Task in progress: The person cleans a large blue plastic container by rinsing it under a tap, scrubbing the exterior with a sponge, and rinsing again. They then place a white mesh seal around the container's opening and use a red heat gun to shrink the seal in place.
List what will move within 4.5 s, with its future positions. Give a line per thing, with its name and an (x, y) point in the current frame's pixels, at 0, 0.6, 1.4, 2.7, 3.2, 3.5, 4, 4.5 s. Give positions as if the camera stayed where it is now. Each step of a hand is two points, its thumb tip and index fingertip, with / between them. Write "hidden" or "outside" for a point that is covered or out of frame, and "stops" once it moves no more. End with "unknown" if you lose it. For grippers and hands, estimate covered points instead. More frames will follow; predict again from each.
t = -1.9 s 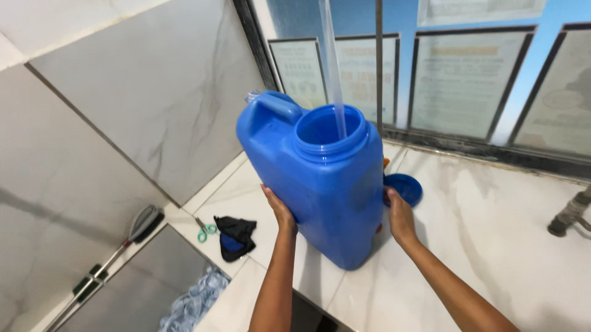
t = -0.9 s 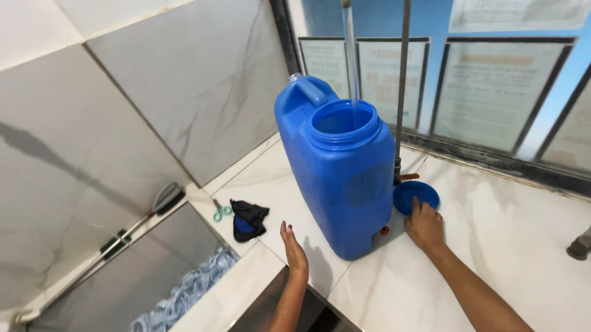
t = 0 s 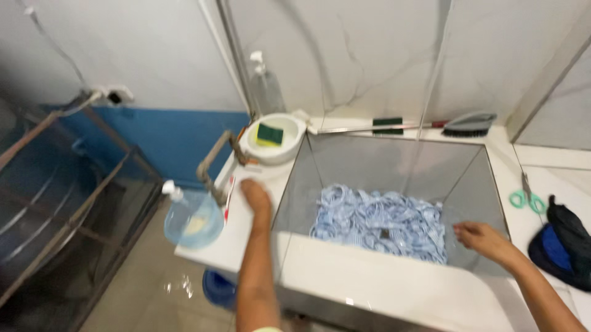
red and white toothbrush: (228, 198) (307, 178) (417, 150) hidden hidden hidden hidden hidden
left hand: (257, 182)/(258, 182) (255, 185)/(253, 177) (410, 129)/(410, 139) outside outside outside outside outside
right hand: (454, 228)/(451, 225) (404, 134)/(399, 137) (421, 161)/(421, 165) unknown

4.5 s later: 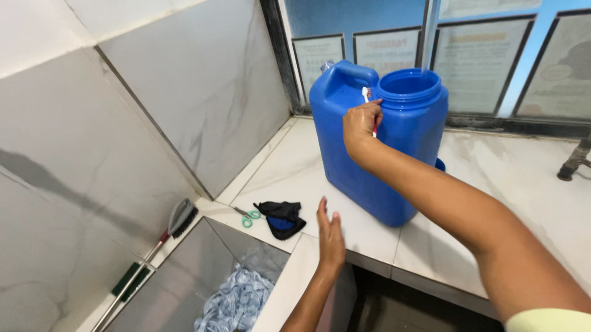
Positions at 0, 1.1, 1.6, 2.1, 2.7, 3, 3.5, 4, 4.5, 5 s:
large blue plastic container with red tag: hidden hidden hidden hidden outside outside hidden outside outside (189, 315)
red and white toothbrush: (371, 113) outside hidden hidden hidden hidden hidden hidden outside outside
white mesh seal: hidden hidden hidden hidden hidden hidden hidden hidden outside (178, 264)
round blue screw lid: hidden hidden hidden hidden hidden hidden hidden hidden outside (178, 262)
left hand: (334, 214)/(324, 198) outside outside outside outside outside unknown
right hand: (368, 115)/(377, 100) outside outside outside outside outside outside (105, 331)/outside (141, 270)/(141, 277) (152, 264)/(151, 270)

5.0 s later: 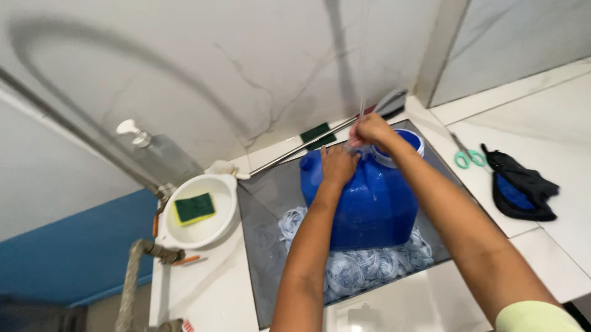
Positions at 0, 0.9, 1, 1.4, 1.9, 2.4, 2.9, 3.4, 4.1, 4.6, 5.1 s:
large blue plastic container with red tag: (368, 198) (408, 234) (405, 231) (410, 231) (401, 233) (401, 241) (399, 242) (375, 234) (324, 238) (333, 230) (364, 212)
green-handled scissors: (465, 154) (469, 168) (463, 174) (479, 187) (483, 221) (459, 203) (423, 202) (461, 175) (430, 136) (477, 160) (477, 160)
white mesh seal: (403, 148) (474, 223) (470, 222) (474, 220) (467, 225) (462, 234) (457, 233) (435, 209) (436, 182) hidden hidden
round blue screw lid: (403, 146) (474, 221) (470, 220) (473, 218) (462, 223) (458, 231) (452, 231) (403, 196) (274, 199) (303, 184) (387, 164)
left hand: (361, 156)/(351, 149) (436, 237)/(427, 222) (431, 234)/(424, 228) (435, 239)/(423, 227) (432, 244)/(416, 232) (428, 248)/(409, 236) (421, 250)/(399, 238) (388, 227)/(365, 227) (289, 218)/(285, 232) (301, 219)/(290, 215) (366, 182)/(353, 177)
right hand: (355, 128)/(351, 133) (458, 174)/(478, 177) (455, 178)/(474, 179) (488, 187)/(480, 196) (483, 205)/(488, 235) (451, 200)/(463, 200) (435, 200)/(428, 191) (456, 175)/(466, 174) (431, 143)/(439, 140) (408, 148)/(415, 145) (357, 131)/(352, 138)

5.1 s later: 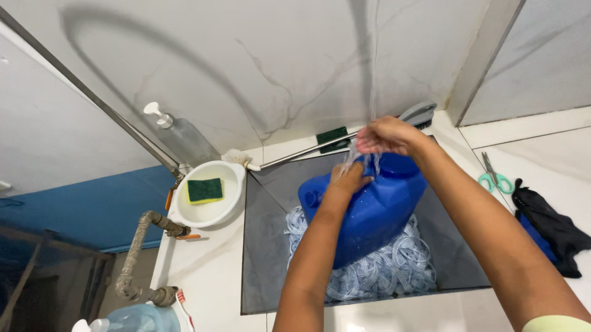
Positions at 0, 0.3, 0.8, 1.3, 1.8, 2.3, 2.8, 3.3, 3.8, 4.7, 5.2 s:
large blue plastic container with red tag: (368, 210) (376, 201) (399, 213) (394, 215) (397, 219) (380, 214) (338, 238) (304, 246) (302, 273) (312, 283) (303, 293)
round blue screw lid: (397, 164) (417, 158) (450, 205) (460, 205) (461, 213) (527, 217) (579, 261) (584, 276) stops
clear plastic spigot wrapper: hidden hidden hidden hidden hidden hidden hidden (378, 204) (386, 225) (416, 239) (424, 313)
left hand: (374, 181)/(362, 173) (388, 188)/(385, 182) (399, 197)/(399, 194) (401, 200)/(401, 196) (403, 206)/(404, 201) (378, 203)/(374, 196) (296, 232)/(288, 233) (217, 252)/(202, 242) (213, 266)/(204, 261) (211, 319)/(217, 294) (182, 315)/(195, 286)
right hand: (368, 126)/(363, 134) (385, 152)/(412, 132) (417, 200)/(418, 184) (424, 214)/(433, 180) (427, 217)/(425, 201) (510, 214)/(504, 178) outside (491, 211)/(483, 202) (393, 214)/(391, 219) (416, 245)/(416, 236) (439, 304)/(432, 301)

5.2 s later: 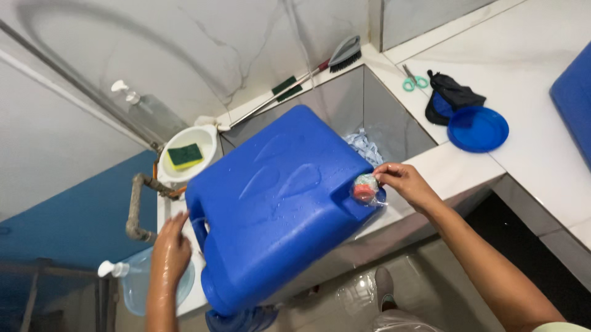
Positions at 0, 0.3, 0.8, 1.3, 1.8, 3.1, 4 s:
large blue plastic container with red tag: (277, 205) (276, 201) (277, 196) (279, 202) (281, 197) (278, 189) (283, 190)
clear plastic spigot wrapper: (368, 189) (365, 213) (364, 231) (367, 231) (365, 223) (361, 229) (364, 240)
left hand: (179, 239)/(185, 213) (350, 210)/(351, 195) (354, 229)/(350, 223) (360, 240)/(354, 225) (358, 234)/(351, 218) (357, 243)/(356, 216) (339, 212)/(346, 186)
right hand: (376, 178)/(372, 179) (373, 195)/(371, 195) (375, 236)/(364, 224) (387, 221)/(399, 220) (374, 214)/(370, 214) (368, 236)/(376, 234) (365, 244)/(373, 229)

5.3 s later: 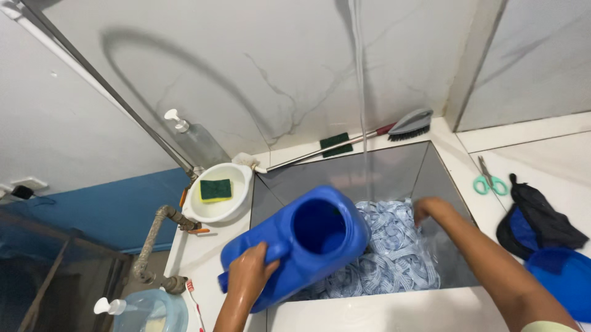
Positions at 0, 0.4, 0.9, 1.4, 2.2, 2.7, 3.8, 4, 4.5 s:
large blue plastic container with red tag: (300, 249) (348, 222) (372, 208) (342, 221) (331, 207) (330, 226) (337, 224) (332, 227) (322, 235)
yellow and green sponge: (216, 190) (216, 190) (216, 190) (216, 190) (225, 199) (316, 185) (340, 158) (312, 222) (304, 226)
left hand: (276, 261)/(265, 250) (334, 204)/(320, 199) (363, 169)/(360, 169) (333, 217)/(327, 212) (320, 212)/(315, 208) (322, 206)/(314, 206) (316, 210)/(304, 214) (307, 202)/(297, 211) (282, 221)/(275, 232)
right hand: (401, 204)/(409, 202) (354, 143)/(351, 149) (366, 139)/(362, 147) (250, 175)/(252, 176) (225, 199)/(222, 187) (330, 188)/(333, 175) (348, 167)/(350, 164) (316, 233)/(315, 224) (317, 230)/(314, 225)

